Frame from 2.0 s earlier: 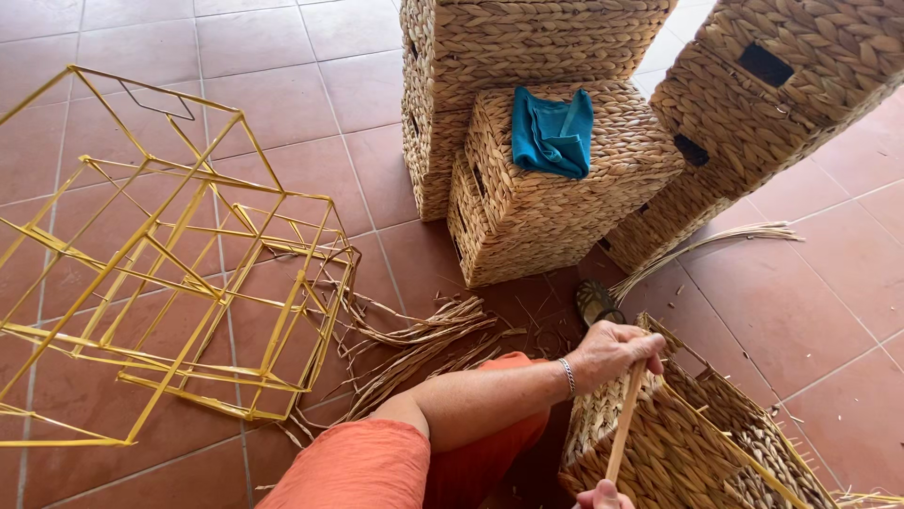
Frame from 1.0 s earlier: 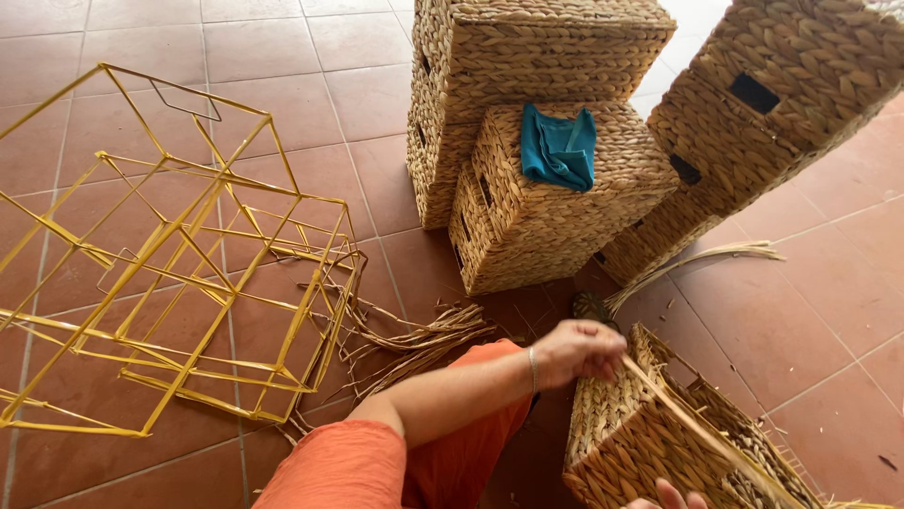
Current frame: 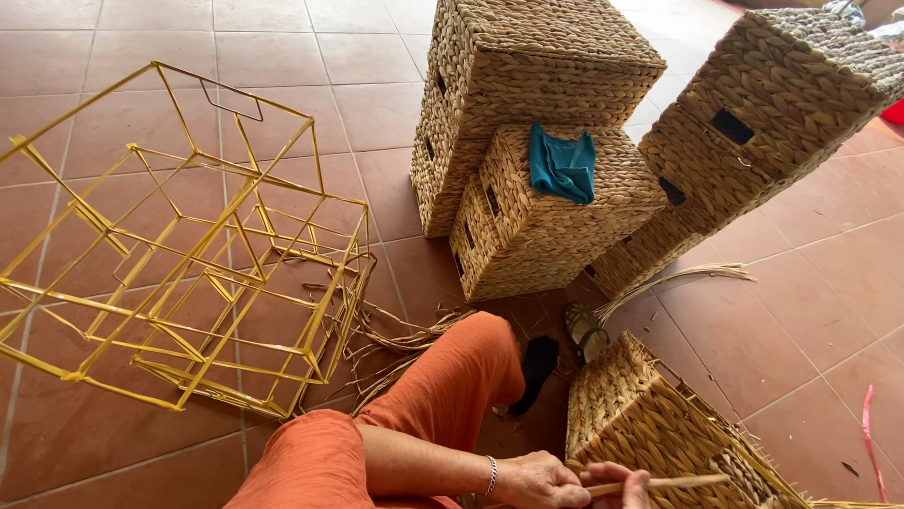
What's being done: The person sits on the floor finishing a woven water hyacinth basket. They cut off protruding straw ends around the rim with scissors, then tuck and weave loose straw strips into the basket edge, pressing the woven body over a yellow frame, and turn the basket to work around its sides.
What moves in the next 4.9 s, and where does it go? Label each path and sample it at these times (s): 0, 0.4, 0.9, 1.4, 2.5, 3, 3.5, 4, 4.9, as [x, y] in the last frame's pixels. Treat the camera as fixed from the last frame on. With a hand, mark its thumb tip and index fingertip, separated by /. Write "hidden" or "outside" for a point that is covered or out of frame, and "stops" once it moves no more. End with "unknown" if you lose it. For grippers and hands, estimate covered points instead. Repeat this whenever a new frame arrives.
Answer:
woven basket with yellow rim: [671, 431] [671, 431] [671, 431] [671, 431] [669, 495] outside outside [575, 483] [584, 473]
dried straw strip: [653, 484] outside outside outside outside outside outside outside outside
left hand: [582, 496]/outside outside [521, 483]/[530, 470] [550, 472]/[555, 427] [531, 450]/[533, 435] [571, 470]/[577, 446] outside/[597, 469] [616, 497]/[597, 468] outside
right hand: [640, 465]/[602, 460] [703, 494]/[668, 479] outside outside outside outside outside outside outside

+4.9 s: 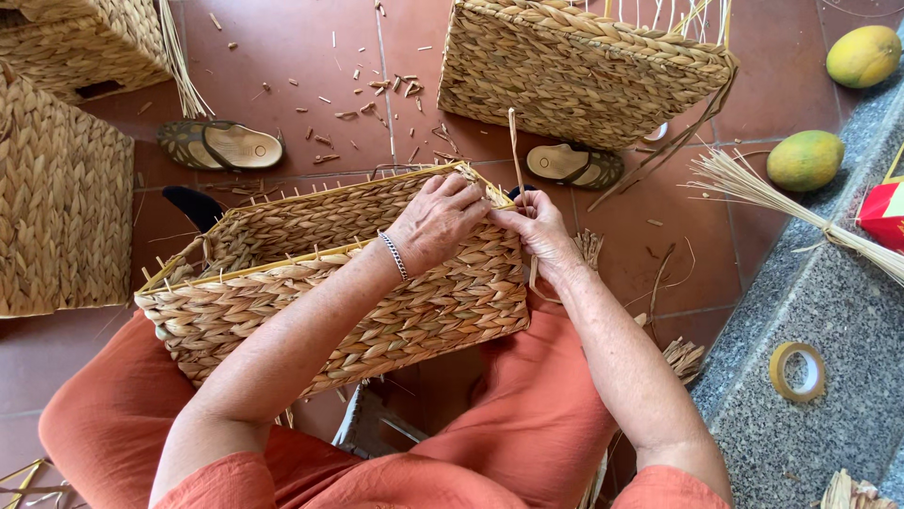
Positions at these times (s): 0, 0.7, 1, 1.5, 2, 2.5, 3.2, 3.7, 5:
dried straw strip: [523, 198] [512, 197] [510, 197] [519, 198] [465, 261] [467, 262] [461, 273] [464, 268] [411, 269]
left hand: [466, 229]/[483, 211] [442, 261]/[464, 230] [440, 263]/[464, 225] [417, 264]/[449, 229] [390, 249]/[385, 210] [381, 252]/[386, 221] [389, 275]/[406, 234] [394, 265]/[407, 230] [326, 279]/[317, 239]
right hand: [496, 215]/[513, 203] [488, 225]/[508, 201] [482, 222]/[508, 199] [485, 218]/[513, 195] [458, 246]/[454, 231] [468, 254]/[455, 217] [452, 255]/[439, 226] [459, 263]/[429, 227] [408, 253]/[368, 232]

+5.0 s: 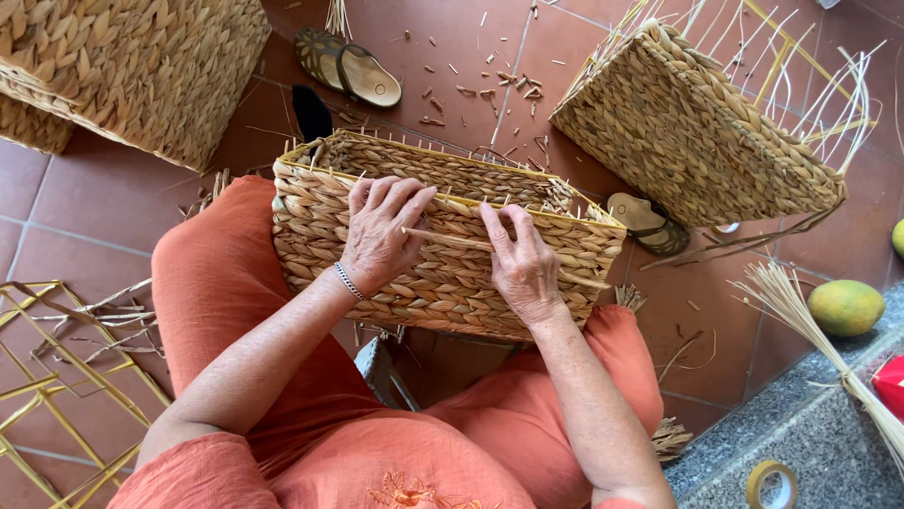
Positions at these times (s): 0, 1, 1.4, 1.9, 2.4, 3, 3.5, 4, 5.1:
woven basket with yellow rim: [441, 238] [442, 247] [447, 244] [448, 243] [452, 240] [463, 241] [424, 219] [413, 212] [387, 209]
dried straw strip: [501, 252] [525, 257] [519, 249] [487, 248] [483, 243] [470, 232] [461, 230] [466, 217] hidden
left hand: [420, 228]/[435, 188] [429, 207]/[457, 180] [430, 191]/[440, 181] [427, 210]/[437, 189] [411, 222]/[438, 190] [409, 221]/[437, 187] [424, 212]/[444, 184] [431, 216]/[449, 181] [450, 164]/[446, 144]
right hand: [501, 236]/[483, 202] [507, 239]/[497, 201] [505, 229]/[497, 201] [469, 224]/[457, 195] [469, 233]/[451, 198] [470, 221]/[454, 193] [481, 215]/[458, 186] [470, 172]/[467, 141] unknown

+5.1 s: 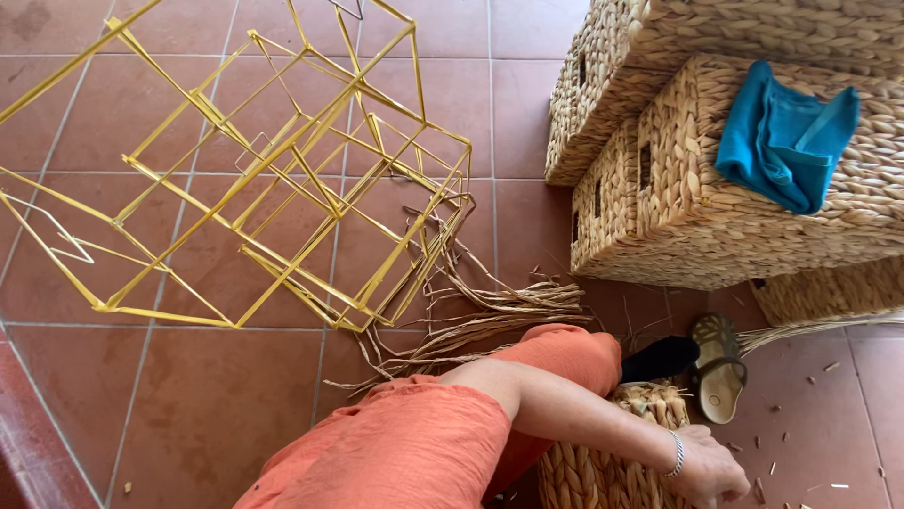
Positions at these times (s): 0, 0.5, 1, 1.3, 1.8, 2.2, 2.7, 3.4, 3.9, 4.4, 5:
woven basket with yellow rim: [621, 452] [621, 465] outside outside outside outside outside outside outside outside outside
left hand: outside [706, 506]/[719, 505] [679, 459]/[690, 453] [673, 428]/[688, 418] [651, 423]/[670, 430] [601, 408]/[657, 439] [616, 418]/[658, 435] [638, 410]/[674, 411] [665, 418]/[645, 402] outside outside

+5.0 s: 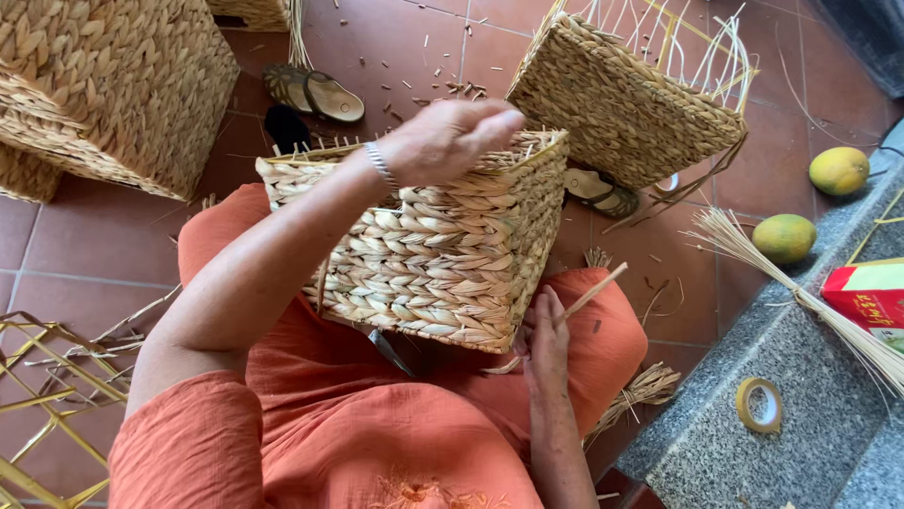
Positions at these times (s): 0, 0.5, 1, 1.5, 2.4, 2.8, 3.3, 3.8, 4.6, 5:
woven basket with yellow rim: [424, 238] [449, 249] [437, 263] [473, 269] [454, 268] [464, 258] [463, 255] [457, 264] [452, 263] [460, 262]
dried straw strip: [562, 317] [581, 317] [589, 301] [617, 339] [608, 353] [606, 330] [584, 333] [617, 318] [582, 330] [602, 323]
left hand: [509, 126]/[510, 134] [391, 175]/[381, 176] [397, 209]/[386, 215] [412, 212]/[421, 168] [389, 205]/[401, 197] [541, 281]/[585, 254] [530, 294]/[551, 279] [536, 272]/[538, 265] [542, 298]/[547, 292] [535, 255]/[540, 251]
right hand: [545, 300]/[537, 286] [571, 302]/[549, 291] [570, 299]/[562, 291] [645, 297]/[654, 284] [572, 289]/[592, 279] [565, 295]/[580, 278] [557, 301]/[564, 282] [561, 304]/[561, 277] [565, 289]/[582, 280] [560, 286]/[554, 268]

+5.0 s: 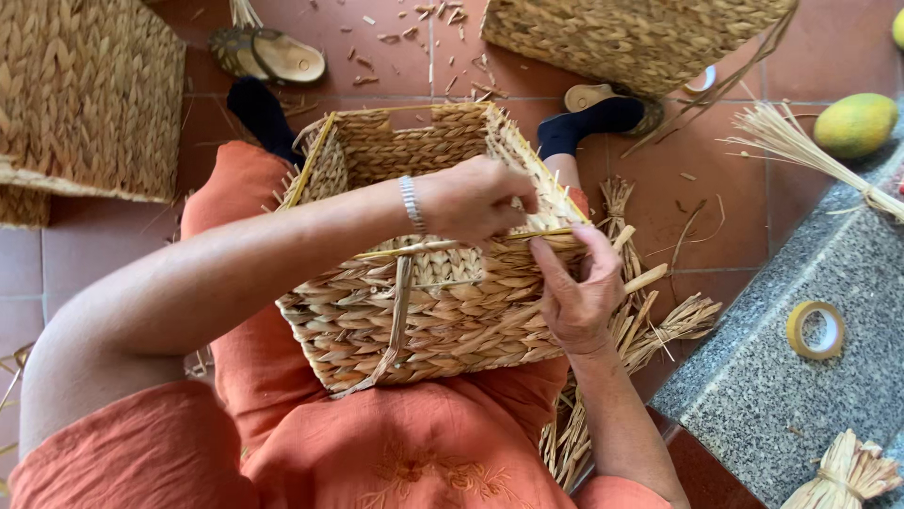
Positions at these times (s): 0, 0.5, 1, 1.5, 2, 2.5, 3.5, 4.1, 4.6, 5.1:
woven basket with yellow rim: [431, 247] [435, 248] [441, 245] [440, 242] [442, 247] [444, 251] [478, 257] [469, 257] [461, 256] [461, 257]
dried straw strip: [600, 297] [564, 273] [565, 278] [569, 272] [568, 284] [571, 321] [597, 328] [583, 310] [582, 309] [594, 330]
left hand: [519, 224]/[526, 216] [434, 252]/[444, 223] [365, 309]/[379, 290] [371, 223]/[346, 217] [377, 230]/[377, 216] [451, 250]/[441, 250] [484, 300]/[485, 282] [500, 252]/[515, 194] [517, 247]/[517, 230] [515, 241]/[523, 236]
right hand: [551, 256]/[538, 241] [564, 240]/[544, 216] [578, 240]/[560, 217] [583, 229]/[560, 210] [565, 242]/[575, 216] [580, 308]/[592, 324] [517, 310]/[529, 294] [557, 291]/[563, 284] [570, 279]/[567, 252] [542, 269]/[534, 240]

